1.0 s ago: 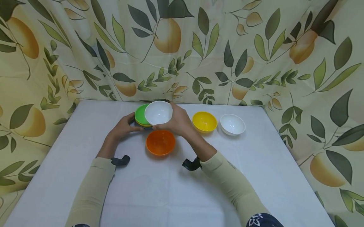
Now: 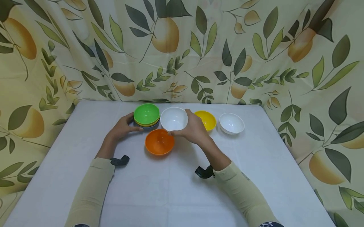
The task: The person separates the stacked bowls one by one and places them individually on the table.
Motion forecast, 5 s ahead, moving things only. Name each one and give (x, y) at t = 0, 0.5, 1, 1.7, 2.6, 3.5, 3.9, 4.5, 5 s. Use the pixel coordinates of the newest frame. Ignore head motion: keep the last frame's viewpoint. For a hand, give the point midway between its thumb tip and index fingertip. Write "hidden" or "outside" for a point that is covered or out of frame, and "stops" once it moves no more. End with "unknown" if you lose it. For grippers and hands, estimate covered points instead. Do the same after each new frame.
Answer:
white bowl: (174, 120) (180, 124) (188, 128) (191, 136) (192, 138) (191, 140) stops
right hand: (182, 122) (188, 125) (194, 130) (198, 137) (198, 139) (197, 142) stops

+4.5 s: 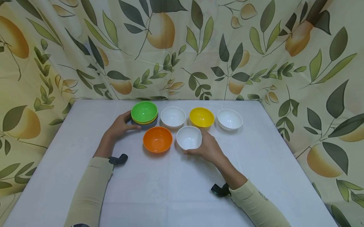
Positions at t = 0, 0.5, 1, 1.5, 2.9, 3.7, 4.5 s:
right hand: (195, 139) (195, 140) (195, 140) (196, 141) (172, 109) (155, 102) (150, 111)

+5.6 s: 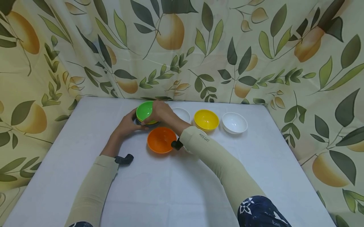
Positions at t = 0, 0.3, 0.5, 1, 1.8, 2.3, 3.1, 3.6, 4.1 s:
green bowl: (147, 111) (147, 111) (147, 111) (146, 112) (146, 112) (146, 112) (145, 109) (149, 106) (156, 106)
right hand: (155, 116) (155, 116) (155, 116) (155, 117) (156, 115) (155, 116) (154, 113) (158, 110) (165, 109)

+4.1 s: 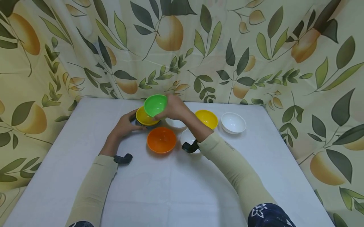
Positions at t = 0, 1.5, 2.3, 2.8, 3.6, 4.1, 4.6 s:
green bowl: (156, 106) (179, 112) (198, 114) (210, 117) (223, 127) (227, 131) (228, 135)
right hand: (164, 109) (186, 114) (206, 115) (217, 119) (229, 129) (233, 133) (236, 136)

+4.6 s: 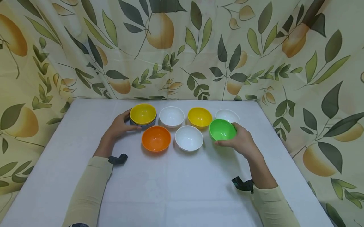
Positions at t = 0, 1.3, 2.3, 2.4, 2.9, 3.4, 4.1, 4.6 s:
green bowl: (222, 131) (220, 138) stops
right hand: (229, 132) (226, 138) stops

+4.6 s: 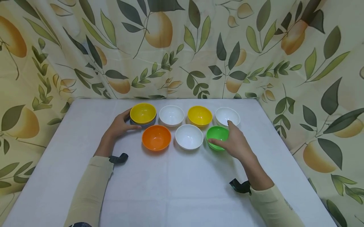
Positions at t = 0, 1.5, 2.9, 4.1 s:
right hand: (225, 130) (157, 103) (146, 114) (148, 116)

